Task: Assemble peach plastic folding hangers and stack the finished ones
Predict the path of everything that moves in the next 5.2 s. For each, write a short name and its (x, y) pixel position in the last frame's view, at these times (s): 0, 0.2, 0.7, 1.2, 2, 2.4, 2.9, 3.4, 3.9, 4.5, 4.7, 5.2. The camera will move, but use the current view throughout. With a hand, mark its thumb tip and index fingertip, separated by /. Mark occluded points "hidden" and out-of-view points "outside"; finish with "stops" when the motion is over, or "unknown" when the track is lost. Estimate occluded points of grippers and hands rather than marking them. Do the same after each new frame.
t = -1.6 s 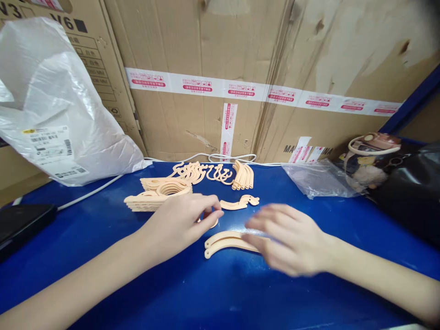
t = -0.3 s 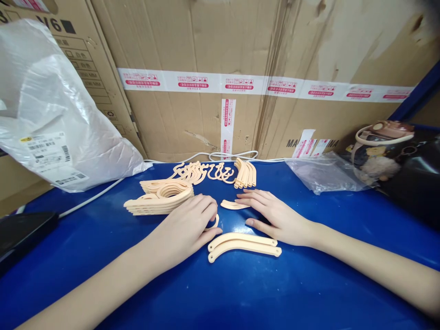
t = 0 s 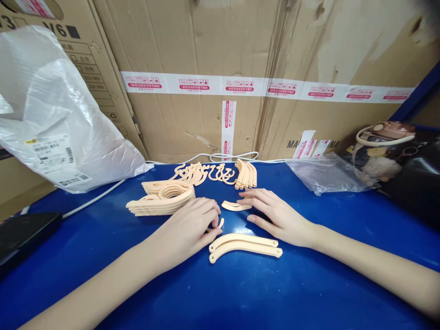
peach plastic hanger hook: (219, 224) (219, 223) (219, 212) (255, 237) (254, 199) (248, 205) (242, 202) (244, 194) (244, 191) (244, 194) stops
long curved peach hanger arm: (244, 247) (244, 247) (244, 247) (244, 247) (246, 247) (252, 250) (222, 234) (216, 217) (216, 220) (211, 217) stops
left hand: (220, 226)/(214, 231) (216, 225)/(212, 230) (207, 207)/(210, 212) (225, 229)/(234, 231) (228, 258)/(219, 259) (232, 249)/(222, 254) (222, 207)/(216, 211) (226, 219)/(222, 227) (226, 219)/(223, 230) (225, 225)/(232, 217) (222, 228)/(231, 218) (227, 226)/(230, 218)
right hand: (249, 219)/(238, 208) (250, 214)/(239, 207) (261, 211)/(248, 214) (251, 230)/(252, 249) (254, 201)/(258, 205) (249, 211)/(246, 206) (241, 204)/(238, 205) (242, 198)/(240, 200) (244, 195)/(241, 195) (244, 199)/(240, 197) (242, 202)/(241, 199) (244, 199)/(240, 180)

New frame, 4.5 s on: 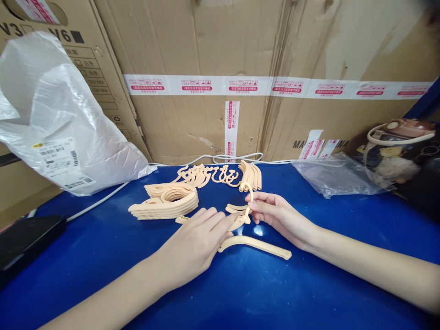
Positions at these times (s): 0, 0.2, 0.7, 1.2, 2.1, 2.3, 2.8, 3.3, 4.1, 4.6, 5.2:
peach plastic hanger hook: (249, 199) (250, 201) (251, 200) (249, 197) (251, 199) (252, 199) (251, 201) (225, 198) (226, 200) (226, 206) (226, 207)
long curved peach hanger arm: (214, 223) (214, 226) (214, 226) (213, 224) (213, 223) (213, 223) (212, 227) (205, 248) (197, 261) (193, 266) (192, 269)
long curved peach hanger arm: (254, 243) (254, 243) (254, 243) (254, 243) (254, 243) (254, 243) (254, 243) (238, 244) (246, 233) (245, 235) (241, 242)
left hand: (230, 232)/(237, 223) (226, 235)/(236, 224) (231, 233)/(235, 224) (229, 228)/(236, 219) (223, 232)/(232, 220) (223, 231)/(231, 222) (227, 231)/(235, 219) (237, 228)/(228, 233) (233, 218)/(238, 221) (233, 223)/(239, 218) (232, 229)/(240, 225)
right hand: (249, 204)/(245, 201) (247, 207)/(246, 204) (249, 204)/(245, 184) (249, 204)/(244, 184) (248, 204)/(244, 185) (250, 204)/(246, 182) (248, 208)/(244, 186) (241, 245)/(242, 242) (242, 238)/(251, 241) (243, 242)/(244, 236) (243, 249)/(239, 237)

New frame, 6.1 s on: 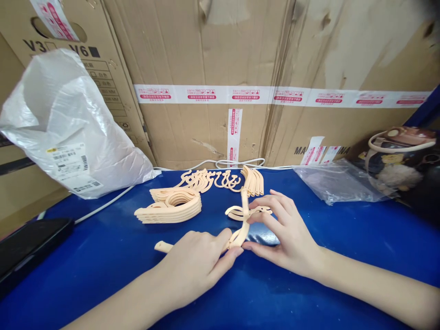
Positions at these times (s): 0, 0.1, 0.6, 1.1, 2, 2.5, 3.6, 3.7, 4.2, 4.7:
peach plastic hanger hook: (235, 212) (235, 211) (245, 205) (262, 213) (257, 209) (258, 211) (256, 215) stops
long curved peach hanger arm: (223, 249) (224, 248) (252, 261) (260, 225) (250, 232) (252, 238) stops
long curved peach hanger arm: (245, 204) (244, 204) (251, 192) (255, 203) (258, 202) (261, 199) (259, 201) (258, 202) (258, 204) (258, 206)
small peach hanger end clip: (238, 217) (238, 217) (238, 217) (244, 217) (224, 229) (217, 220) (226, 237) (226, 239) (224, 242) (227, 245)
left hand: (240, 248)/(226, 254) (240, 246)/(225, 253) (248, 271)/(246, 268) (249, 260)/(241, 220) (225, 232)/(220, 243) (224, 221)/(219, 236) (234, 241)/(222, 248) stops
right hand: (243, 243)/(247, 224) (244, 241)/(248, 221) (261, 208)/(257, 210) (271, 205)/(264, 201) (247, 236)/(254, 239) (251, 244)/(249, 240) (248, 242)/(240, 233) (248, 243)/(244, 239) (248, 243)/(245, 240) (250, 245)/(247, 244)

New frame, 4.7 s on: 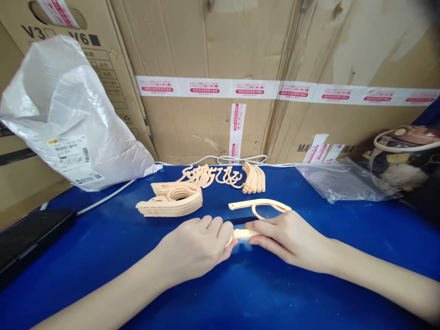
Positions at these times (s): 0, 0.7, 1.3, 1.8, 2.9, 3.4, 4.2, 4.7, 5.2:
peach plastic hanger hook: (258, 213) (250, 206) (246, 224) (249, 209) (253, 204) (251, 209) (255, 237) (259, 261) (262, 258)
long curved peach hanger arm: (252, 235) (252, 233) (260, 271) (244, 265) (251, 260) (258, 254) (274, 301) (261, 304) (249, 295)
long curved peach hanger arm: (261, 202) (250, 193) (246, 211) (252, 200) (258, 195) (253, 199) (267, 257) (275, 270) (276, 273)
small peach hanger end clip: (230, 238) hidden hidden (235, 225) (252, 233) hidden hidden hidden (246, 246)
small peach hanger end clip: (228, 233) (228, 233) (228, 233) (228, 233) (228, 233) (228, 233) (228, 233) (204, 237) (210, 227)
left hand: (233, 236)/(221, 241) (231, 242)/(223, 247) (237, 267)/(225, 268) (239, 244)/(240, 226) (247, 273)/(257, 256) (242, 262)/(255, 260) (261, 301)/(268, 302) (244, 284)/(264, 292) (245, 272)/(258, 269)
right hand: (252, 240)/(249, 239) (268, 222)/(261, 219) (255, 218)/(247, 223) (257, 210)/(250, 211) (262, 206)/(255, 206) (261, 212)/(257, 215) (240, 226)/(237, 225) (228, 222)/(229, 223) (228, 221)/(229, 222)

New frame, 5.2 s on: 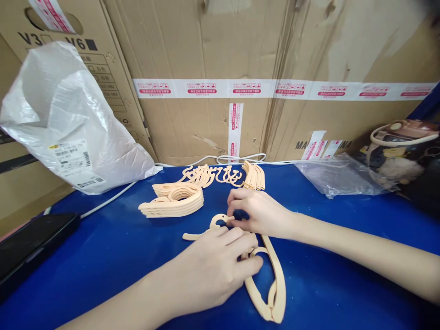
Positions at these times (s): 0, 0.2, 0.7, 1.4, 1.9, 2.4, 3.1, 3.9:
peach plastic hanger hook: (263, 253) (260, 248) (229, 228) (229, 228) (227, 232) (226, 234) hidden hidden
long curved peach hanger arm: (252, 288) (249, 282) (228, 213) (230, 210) (231, 211) (231, 210) (232, 208) (235, 206)
long curved peach hanger arm: (276, 267) (271, 257) (232, 239) (232, 236) (233, 235) (233, 243) (240, 242) (241, 233)
small peach hanger end clip: (247, 242) (247, 237) (233, 216) (234, 215) (234, 216) (234, 215) (236, 213) (239, 211)
small peach hanger end clip: (212, 225) (236, 206) (285, 203) (273, 222) (271, 229) (272, 225) (266, 217) (265, 221)
left hand: (247, 267)/(260, 263) (251, 271)/(254, 260) (225, 219)/(227, 225) (222, 223)/(230, 224) (223, 222)/(227, 228) (221, 223)/(227, 224) (247, 252)/(242, 246) (247, 237)/(247, 235)
right hand: (229, 219)/(231, 219) (249, 196)/(252, 198) (275, 193)/(265, 197) (259, 228)/(252, 218) (259, 233)/(251, 220) (261, 236)/(253, 223) (265, 212)/(268, 224) (264, 215)/(269, 233)

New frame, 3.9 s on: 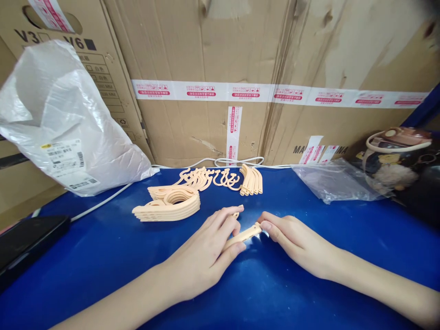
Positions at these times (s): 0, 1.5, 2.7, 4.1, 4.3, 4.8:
peach plastic hanger hook: hidden hidden (226, 239) (245, 248) (248, 246) (252, 251)
long curved peach hanger arm: (231, 211) (239, 218) (225, 211) (224, 255) (227, 255) (250, 270)
long curved peach hanger arm: (237, 239) (243, 245) (242, 265) (259, 261) (261, 257) (263, 236)
small peach hanger end clip: (235, 216) hidden (230, 215) hidden hidden (237, 254)
small peach hanger end clip: (261, 228) (270, 238) (271, 242) (257, 233) (254, 229) (244, 235)
left hand: (243, 244)/(243, 242) (248, 254)/(255, 244) (230, 240)/(240, 233) (217, 237)/(246, 230) (223, 241)/(250, 230) (236, 269)/(252, 221)
right hand: (260, 221)/(266, 239) (261, 242)/(266, 242) (275, 261)/(267, 260) (267, 243)/(244, 240) (267, 229)/(252, 222) (262, 243)/(246, 225)

